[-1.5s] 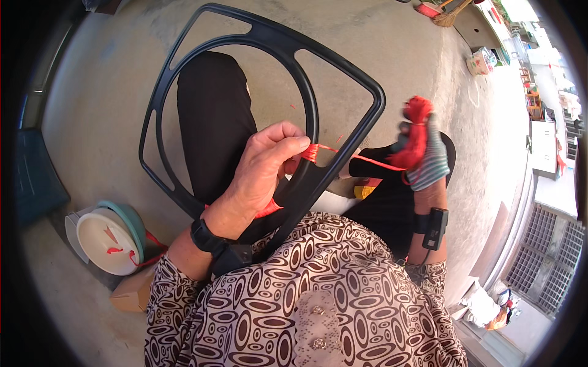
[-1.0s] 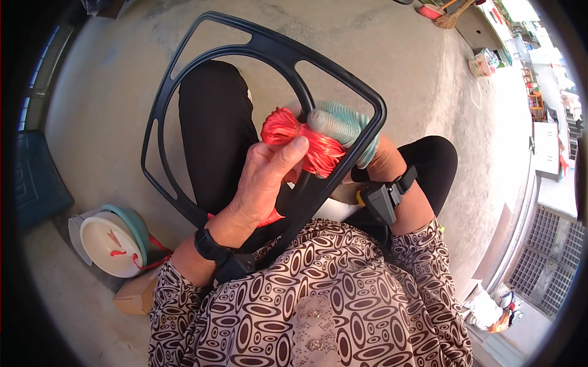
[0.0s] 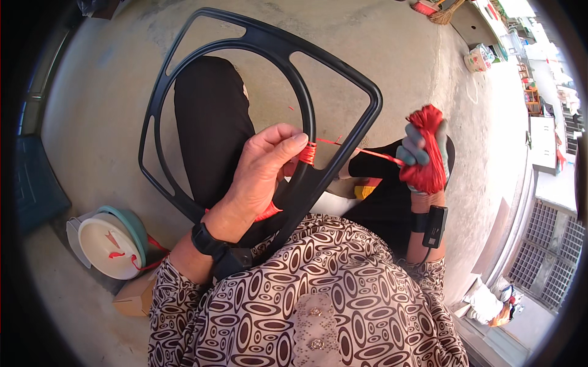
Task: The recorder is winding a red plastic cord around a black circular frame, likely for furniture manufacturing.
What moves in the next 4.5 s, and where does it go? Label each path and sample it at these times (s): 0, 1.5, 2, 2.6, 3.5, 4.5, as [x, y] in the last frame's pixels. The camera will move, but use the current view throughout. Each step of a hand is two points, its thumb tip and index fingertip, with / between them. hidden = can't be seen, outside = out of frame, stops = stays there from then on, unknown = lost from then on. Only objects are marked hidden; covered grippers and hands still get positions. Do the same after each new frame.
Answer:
black plastic frame with circular ring: [248, 130] [249, 131] [246, 132] [243, 134] [254, 135] [231, 125]
bundle of red plastic cord: [427, 150] [392, 152] [348, 173] [337, 180] [406, 166] [390, 152]
left hand: [297, 137]/[304, 141] [299, 138]/[309, 152] [303, 141]/[307, 154] [304, 145]/[308, 160] [319, 158]/[317, 163] [312, 152]/[314, 165]
right hand: [443, 121]/[419, 121] [417, 125]/[396, 123] [337, 183]/[339, 139] [334, 193]/[328, 154] [433, 152]/[405, 139] [421, 132]/[395, 120]

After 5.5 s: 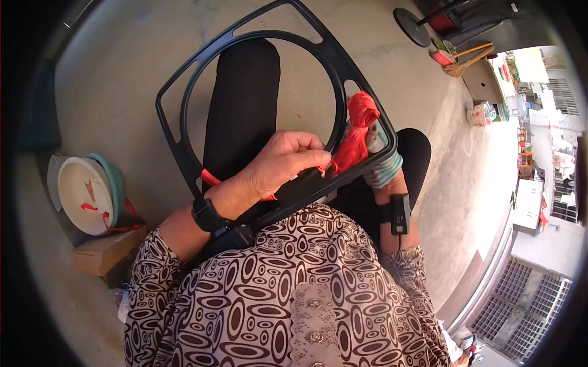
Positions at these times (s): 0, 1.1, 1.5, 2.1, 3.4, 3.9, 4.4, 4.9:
black plastic frame with circular ring: [266, 119] [251, 118] [256, 119] [254, 119] [259, 118] [255, 119] [255, 118] [262, 119]
bundle of red plastic cord: [356, 132] [442, 186] [426, 174] [322, 134] [336, 120] [344, 99] [438, 171] [348, 128]
left hand: [328, 150]/[323, 165] [307, 126]/[315, 144] [314, 138]/[313, 150] [312, 121]/[318, 149] [324, 139]/[319, 153] [307, 128]/[322, 147] [315, 134]/[320, 147] [325, 141]/[322, 155]
right hand: [368, 132]/[348, 108] [451, 174]/[438, 172] [435, 160]/[418, 154] [339, 106]/[307, 118] [353, 114]/[332, 105] [372, 93]/[351, 88] [451, 155]/[434, 151] [359, 127]/[338, 115]

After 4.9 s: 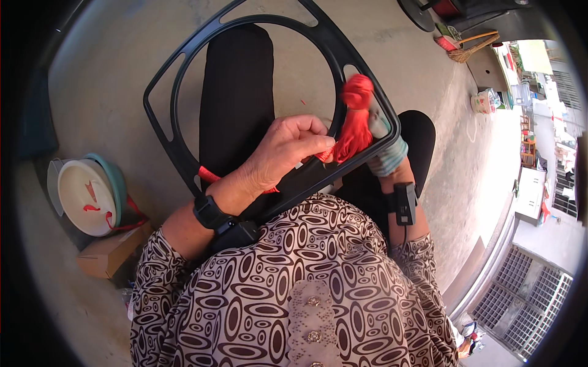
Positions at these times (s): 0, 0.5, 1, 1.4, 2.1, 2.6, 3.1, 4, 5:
bundle of red plastic cord: [355, 119] [331, 97] [433, 161] [360, 124] [333, 119] [417, 157] [418, 153] [328, 120] [373, 139]
left hand: [331, 134]/[327, 149] [315, 115]/[331, 141] [328, 126]/[331, 142] [331, 131]/[330, 144] [314, 110]/[329, 132] [326, 121]/[333, 141] [331, 132]/[331, 141] [319, 114]/[335, 137] [330, 131]/[331, 141]
right hand: [367, 119]/[343, 105] [369, 85]/[346, 78] [446, 145]/[424, 137] [371, 121]/[352, 105] [348, 90]/[312, 91] [433, 133]/[413, 134] [432, 129]/[408, 126] [353, 92]/[332, 86] [400, 128]/[381, 119]

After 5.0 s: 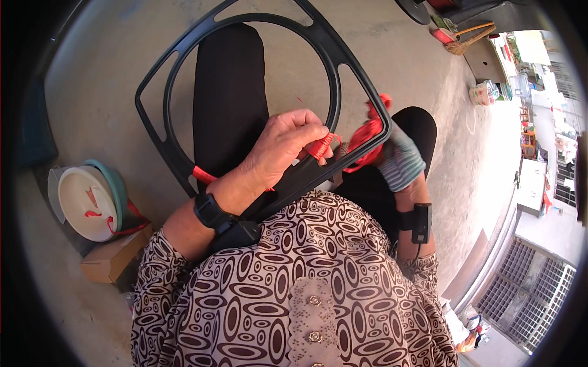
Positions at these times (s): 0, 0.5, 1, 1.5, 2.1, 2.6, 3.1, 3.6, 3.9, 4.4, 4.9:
bundle of red plastic cord: [369, 134] [328, 118] [405, 131] [366, 173] [351, 164] [409, 158] [439, 156] [352, 135] [326, 129] [367, 93] [472, 172]
right hand: [396, 122]/[376, 113] [343, 92]/[311, 105] [418, 110]/[398, 107] [347, 173]/[359, 140] [328, 168]/[333, 137] [441, 144]/[421, 139] [457, 151]/[445, 140] [348, 144]/[340, 116] [344, 121]/[315, 103] [392, 88]/[374, 79] [480, 162]/[471, 154]

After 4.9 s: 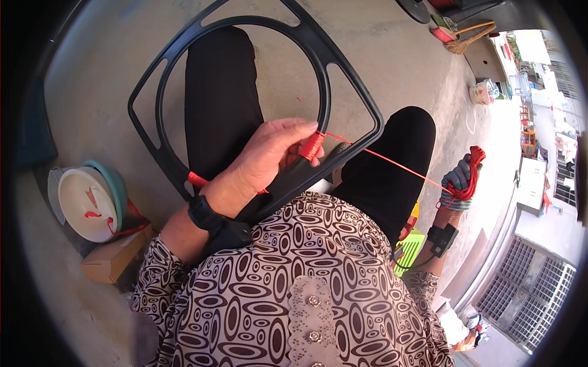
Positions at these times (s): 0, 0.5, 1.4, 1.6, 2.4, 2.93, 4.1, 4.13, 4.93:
black plastic frame with circular ring: [247, 112] [254, 112] [247, 112] [246, 112] [251, 112] [248, 112] [260, 111] [260, 111] [251, 111]
bundle of red plastic cord: [470, 173] [350, 134] [447, 148] [461, 170] [326, 121] [409, 115] [354, 122] [342, 121] [452, 154]
left hand: [310, 126]/[320, 139] [321, 136]/[320, 146] [305, 119]/[324, 140] [311, 122]/[322, 139] [321, 125]/[319, 145] [305, 118]/[326, 138] [330, 133]/[336, 141] [333, 133]/[339, 140] [315, 120]/[331, 137]
right hand: [479, 163]/[470, 155] [357, 136]/[340, 121] [455, 131]/[442, 125] [469, 157]/[457, 150] [341, 111]/[315, 111] [429, 104]/[408, 98] [357, 126]/[339, 121] [356, 119]/[333, 115] [461, 139]/[450, 133]

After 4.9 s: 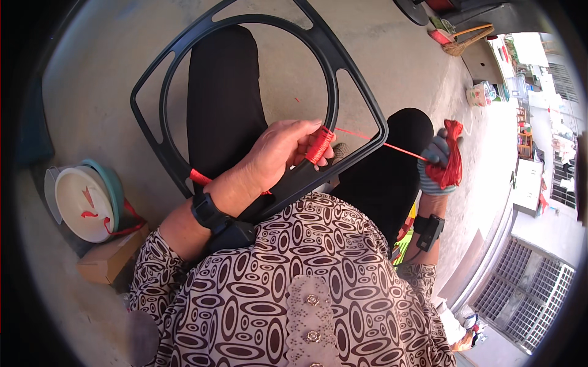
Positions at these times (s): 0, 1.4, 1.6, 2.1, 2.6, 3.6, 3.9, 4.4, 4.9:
black plastic frame with circular ring: [251, 111] [266, 110] [269, 107] [270, 113] stops
bundle of red plastic cord: [449, 155] [422, 153] [423, 173] [425, 157] [332, 129] [415, 176] [359, 148] [338, 130] [383, 158]
left hand: [315, 120]/[331, 138] [333, 149]/[342, 161] [327, 130]/[338, 146] [326, 128]/[326, 140] [339, 129]/[343, 141] [334, 129]/[337, 145] [335, 135]/[338, 147] [322, 122]/[342, 139] [339, 130]/[344, 149]
right hand: [459, 141]/[448, 134] [436, 142]/[421, 139] [441, 155]/[427, 154] [440, 145]/[425, 136] [355, 114]/[328, 112] [434, 153]/[403, 149] [373, 142]/[354, 128] [359, 109]/[331, 103] [408, 141]/[388, 135]

